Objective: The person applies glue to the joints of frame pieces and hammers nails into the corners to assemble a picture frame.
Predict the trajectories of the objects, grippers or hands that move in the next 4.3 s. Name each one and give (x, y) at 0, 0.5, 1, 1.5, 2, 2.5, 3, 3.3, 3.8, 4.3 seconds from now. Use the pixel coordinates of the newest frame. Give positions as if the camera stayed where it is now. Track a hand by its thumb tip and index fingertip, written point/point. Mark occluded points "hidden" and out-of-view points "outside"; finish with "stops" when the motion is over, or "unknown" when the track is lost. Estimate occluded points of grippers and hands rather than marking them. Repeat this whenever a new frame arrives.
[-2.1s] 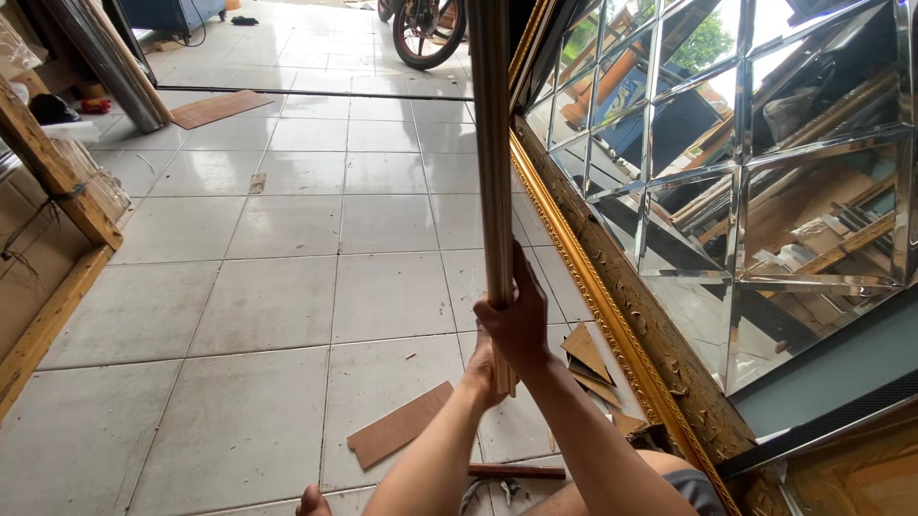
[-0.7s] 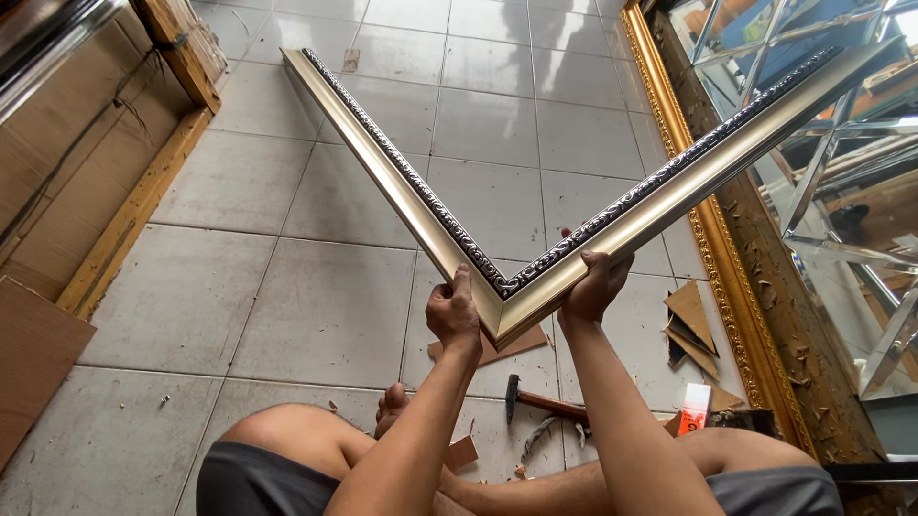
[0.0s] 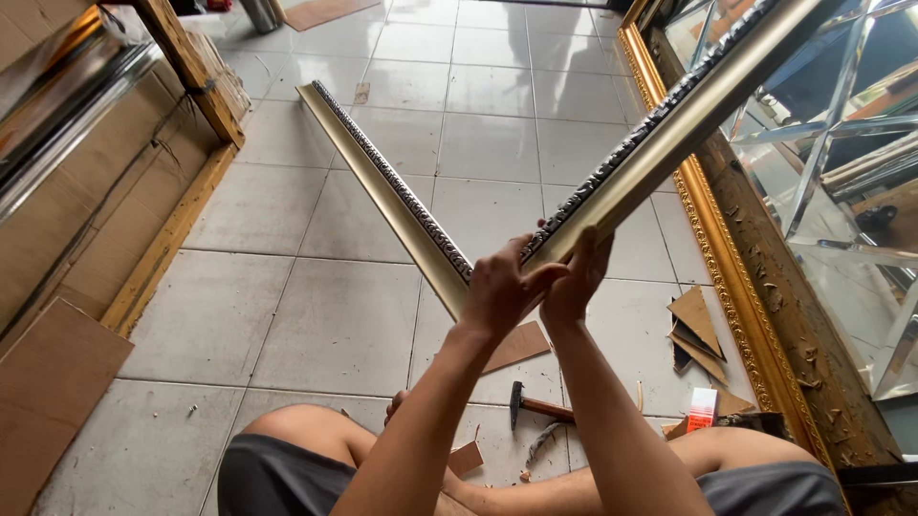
L-shaped picture frame section: (462, 294) (444, 286) (487, 304) (563, 295) (533, 301) (514, 321) (500, 327) (502, 328) (505, 310) (505, 310)
left hand: (559, 267)/(527, 233) (561, 220)/(523, 205) (563, 209)/(525, 186) (524, 230)/(508, 231) (454, 254)/(447, 275) (430, 273)/(424, 301) (410, 292)/(403, 325) (414, 293)/(403, 328) (475, 268)/(483, 289) (468, 303)/(505, 322)
right hand: (571, 220)/(597, 205) (581, 212)/(532, 190) (535, 208)/(506, 206) (544, 244)/(544, 249) (550, 250)/(563, 271) (531, 284)/(537, 301) (515, 292)/(529, 314) (516, 293)/(529, 318) (534, 315)/(536, 332) (515, 319)/(511, 312)

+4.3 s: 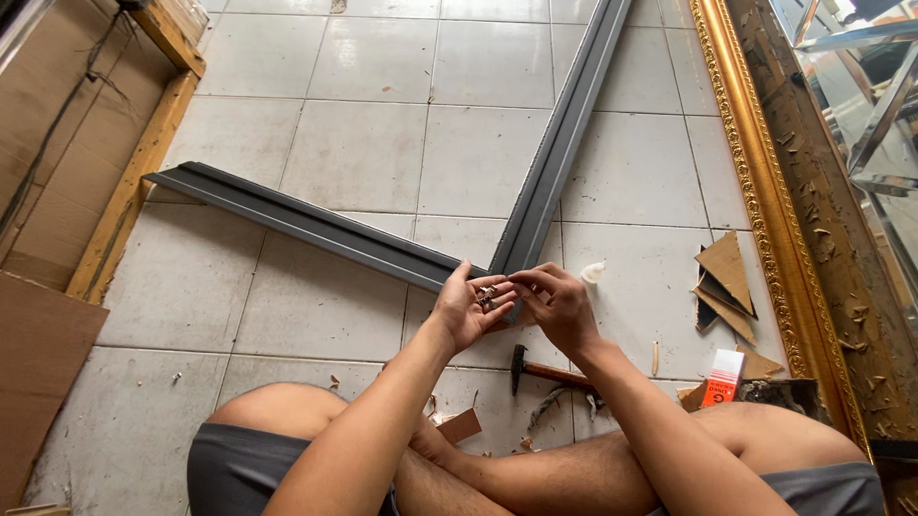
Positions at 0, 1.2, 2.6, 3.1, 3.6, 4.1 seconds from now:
single small nail: hidden (491, 291) (503, 306) stops
left hand: (464, 260)/(506, 279) (487, 300)/(490, 296) (496, 306)/(500, 299) (497, 307)/(500, 301) (498, 307)/(499, 304) (499, 311)/(498, 308)
right hand: (515, 284)/(511, 275) (516, 299)/(497, 287) (513, 306)/(507, 265) (516, 302)/(516, 264) (523, 304)/(522, 273) (544, 384)/(544, 368)

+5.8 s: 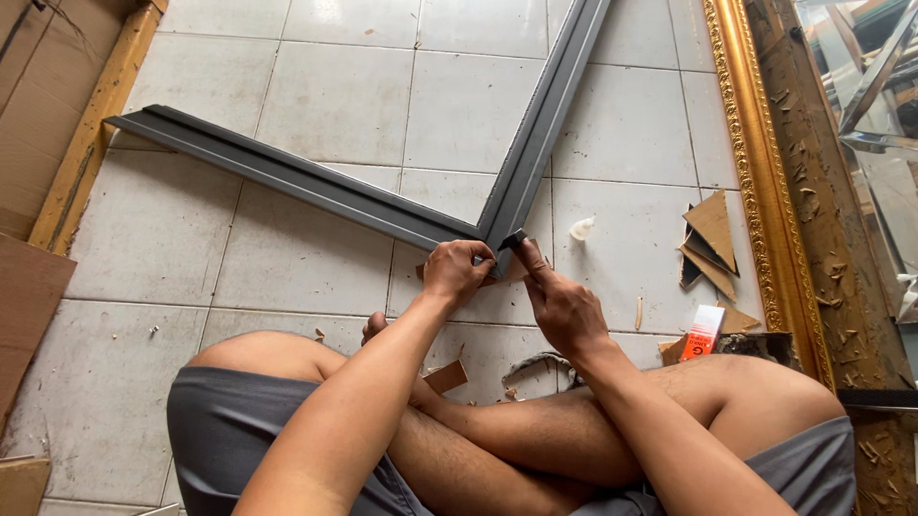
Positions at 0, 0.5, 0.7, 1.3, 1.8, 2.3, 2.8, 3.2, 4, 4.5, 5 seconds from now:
wooden-handled hammer: (534, 265) (531, 265) (545, 264) (545, 281) (544, 284) (552, 254) (523, 268) (521, 272) (523, 264) (529, 268) (518, 270)
left hand: (488, 263)/(494, 260) (487, 263)/(493, 259) (487, 258)/(492, 254) (459, 239)/(453, 272) (457, 244)/(461, 268) (489, 260)/(471, 278) (501, 276)/(489, 289) stops
right hand: (529, 284)/(519, 243) (528, 282)/(520, 242) (535, 267)/(539, 249) (520, 244)/(518, 256) (522, 246)/(520, 250) (534, 255)/(540, 258) (522, 286)/(511, 246) (523, 286)/(510, 252) (520, 276)/(515, 235) (529, 281)/(528, 252) (521, 288)/(514, 263)

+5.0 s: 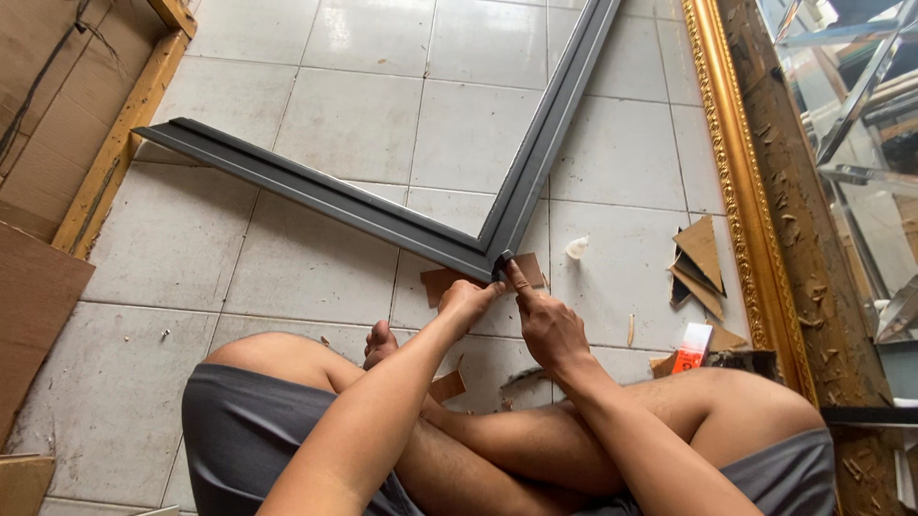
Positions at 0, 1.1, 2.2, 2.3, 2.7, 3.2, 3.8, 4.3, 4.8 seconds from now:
right hand: (520, 299)/(514, 276) (517, 299)/(510, 267) (520, 294)/(518, 253) (519, 295)/(515, 258) (518, 297)/(517, 256) (521, 295)/(521, 257) (513, 299)/(513, 266) (530, 283)/(528, 248) (517, 293)/(507, 261)

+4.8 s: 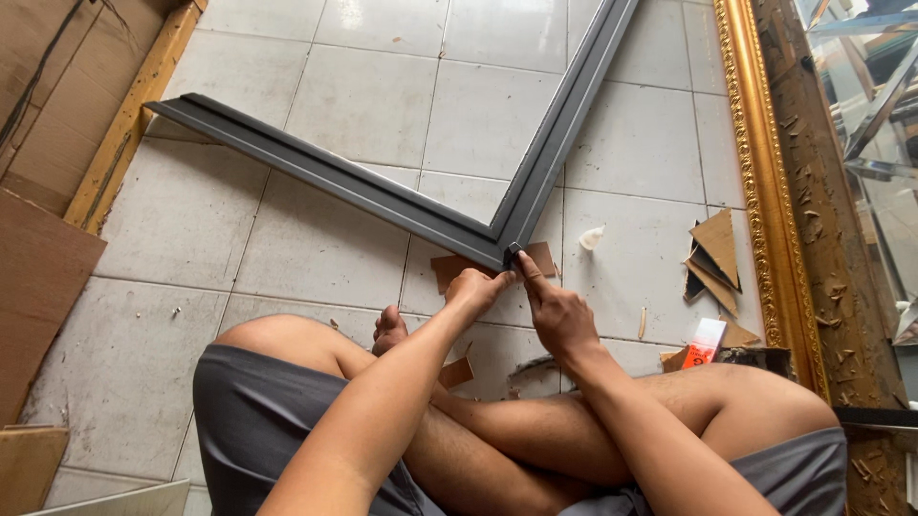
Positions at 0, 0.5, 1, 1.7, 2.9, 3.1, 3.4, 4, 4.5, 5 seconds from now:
wooden-handled hammer: (525, 275) (531, 261) (543, 252) (541, 262) (541, 265) (568, 295) (584, 344) stops
handful of small nails: hidden hidden hidden hidden hidden hidden hidden (838, 403) (751, 338) outside
left hand: (515, 277)/(501, 293) (512, 278)/(500, 295) (511, 278)/(500, 296) (515, 279)/(501, 296) (512, 273)/(496, 289) (507, 284)/(496, 298) (486, 253)/(497, 271) (889, 371)/(900, 398) (785, 305)/(799, 322) outside
right hand: (530, 283)/(521, 251) (536, 271)/(526, 243) (555, 264)/(532, 236) (549, 269)/(523, 247) (539, 267)/(527, 248) (550, 283)/(574, 321) (550, 309)/(564, 326) (916, 448)/(882, 425) (894, 398)/(868, 381) outside

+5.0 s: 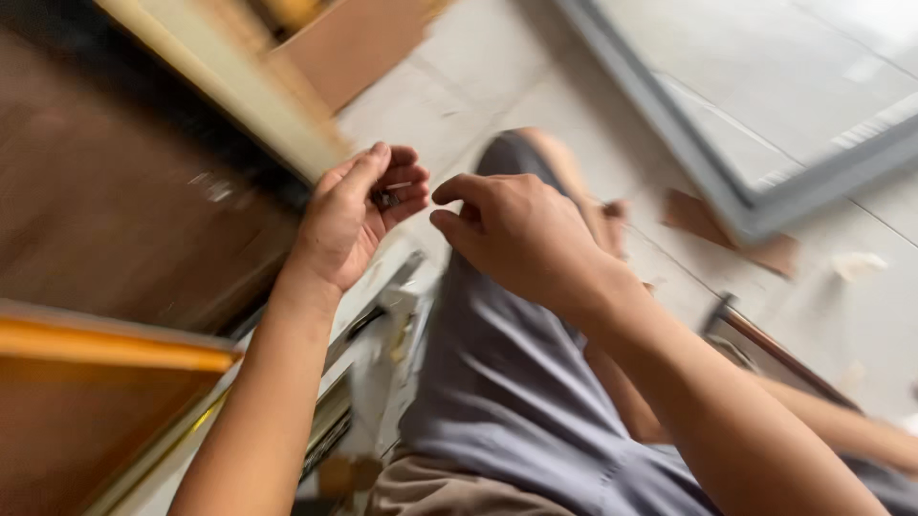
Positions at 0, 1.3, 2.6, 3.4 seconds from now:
left hand: (387, 150)/(414, 156) (268, 435)/(289, 445) (536, 244)/(513, 265) (422, 175)/(414, 202)
right hand: (446, 218)/(445, 209) (271, 424)/(268, 422) (523, 273)/(521, 279) (444, 227)/(437, 200)

